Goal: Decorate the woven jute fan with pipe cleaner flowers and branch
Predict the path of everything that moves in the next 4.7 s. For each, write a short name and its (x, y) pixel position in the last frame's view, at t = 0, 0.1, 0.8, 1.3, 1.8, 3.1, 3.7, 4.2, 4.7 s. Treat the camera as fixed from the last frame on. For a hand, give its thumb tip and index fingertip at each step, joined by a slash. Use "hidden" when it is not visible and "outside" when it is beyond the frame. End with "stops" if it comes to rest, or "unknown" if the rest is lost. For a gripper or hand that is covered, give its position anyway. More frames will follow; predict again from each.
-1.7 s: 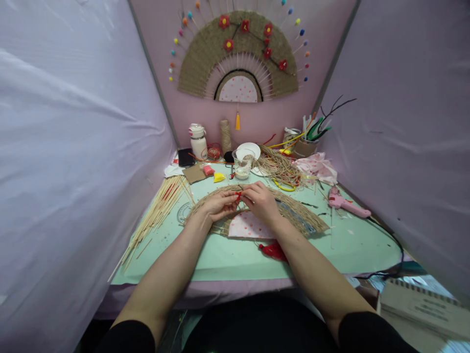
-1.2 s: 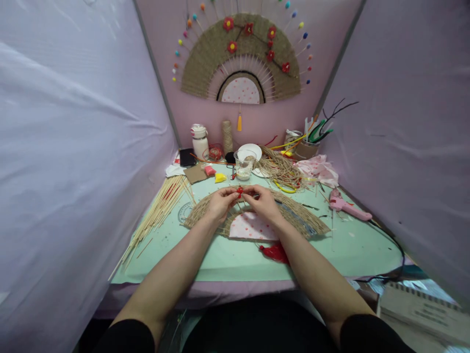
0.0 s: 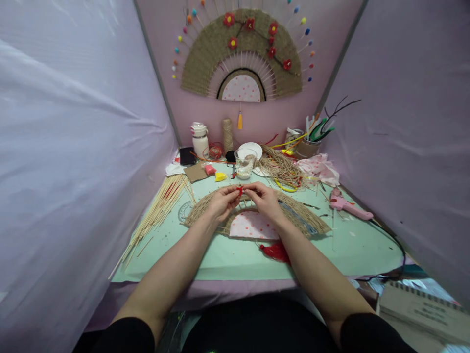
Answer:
red pipe cleaner flower: (240, 191) (240, 189) (242, 192) (242, 191) (242, 196) (244, 197) (242, 196) (245, 200) (243, 196)
left hand: (242, 191)/(240, 188) (241, 190)/(239, 188) (243, 193)/(240, 189) (244, 193)/(241, 191) (244, 196)/(242, 195) (244, 198)/(242, 192) (243, 195)/(241, 193) (247, 199)/(245, 198) (245, 198)/(242, 191)
right hand: (246, 189)/(243, 188) (244, 191)/(243, 190) (244, 193)/(243, 195) (244, 193)/(244, 195) (243, 196)/(244, 198) (245, 195)/(245, 197) (247, 190)/(244, 194) (246, 198)/(246, 198) (247, 194)/(245, 196)

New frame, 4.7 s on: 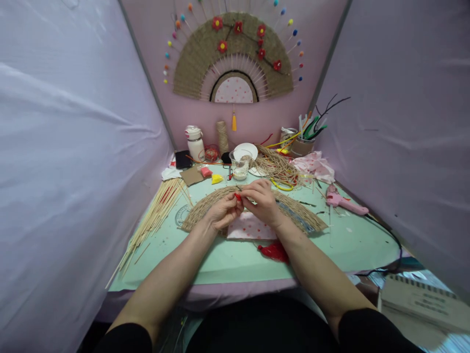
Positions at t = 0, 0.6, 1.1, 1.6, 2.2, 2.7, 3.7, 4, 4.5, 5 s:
left hand: (241, 200)/(238, 193) (238, 203)/(237, 199) (240, 205)/(240, 202) (239, 196)/(238, 192) (241, 197)/(239, 196) (237, 198)/(242, 187) (236, 195)/(240, 195) (236, 197)/(242, 197) (235, 193)/(238, 193) (238, 197)/(241, 202)
right hand: (242, 196)/(240, 198) (241, 193)/(238, 201) (241, 207)/(241, 206) (240, 198)/(239, 193) (240, 196)/(240, 198) (245, 193)/(245, 197) (240, 194)/(239, 198) (242, 194)/(242, 198) (245, 189)/(244, 189) (243, 193)/(242, 196)

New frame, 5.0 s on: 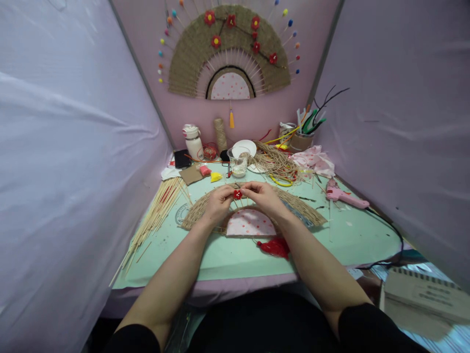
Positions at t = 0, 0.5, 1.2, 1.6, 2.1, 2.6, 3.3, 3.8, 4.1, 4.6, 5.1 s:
left hand: (236, 194)/(239, 199) (234, 193)/(239, 195) (233, 193)/(239, 195) (231, 188)/(235, 189) stops

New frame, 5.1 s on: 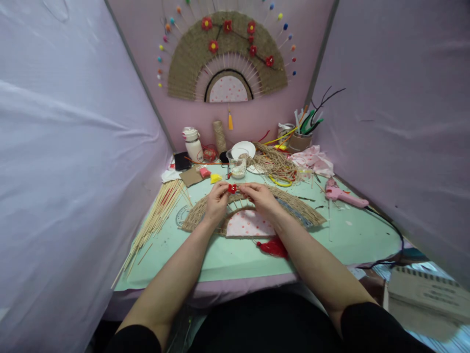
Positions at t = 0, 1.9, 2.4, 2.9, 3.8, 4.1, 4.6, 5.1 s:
red pipe cleaner flower: (232, 189) (237, 201) (234, 195) (235, 195) (231, 189) (232, 189) (233, 193) (229, 189)
left hand: (231, 189)/(235, 190) (239, 197)/(236, 205) (235, 192)/(240, 195) unknown
right hand: (239, 187)/(238, 189) (237, 195)/(239, 200) (240, 188)/(238, 194) (238, 192)/(240, 196) (236, 189)/(237, 195) (235, 192)/(236, 195) (237, 193)/(237, 197) (237, 188)/(237, 190)

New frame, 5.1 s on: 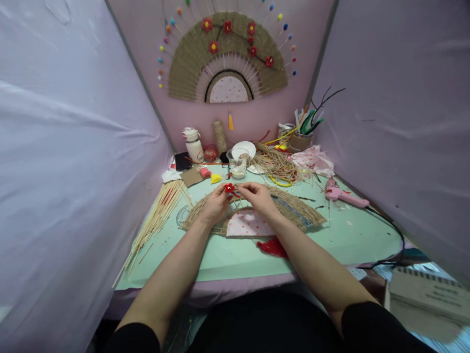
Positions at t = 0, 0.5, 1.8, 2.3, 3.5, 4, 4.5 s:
red pipe cleaner flower: (229, 189) (229, 187) (231, 186) (225, 184) (216, 183) (217, 184) (221, 184)
left hand: (231, 188)/(233, 187) (231, 189)/(232, 186) (232, 190)/(229, 182) (227, 185)/(222, 181) (218, 182)/(213, 180) (218, 182)/(212, 180) (221, 184)/(217, 182)
right hand: (238, 188)/(237, 190) (233, 197)/(232, 193) (237, 196)/(239, 198) (236, 192)/(235, 193) unknown

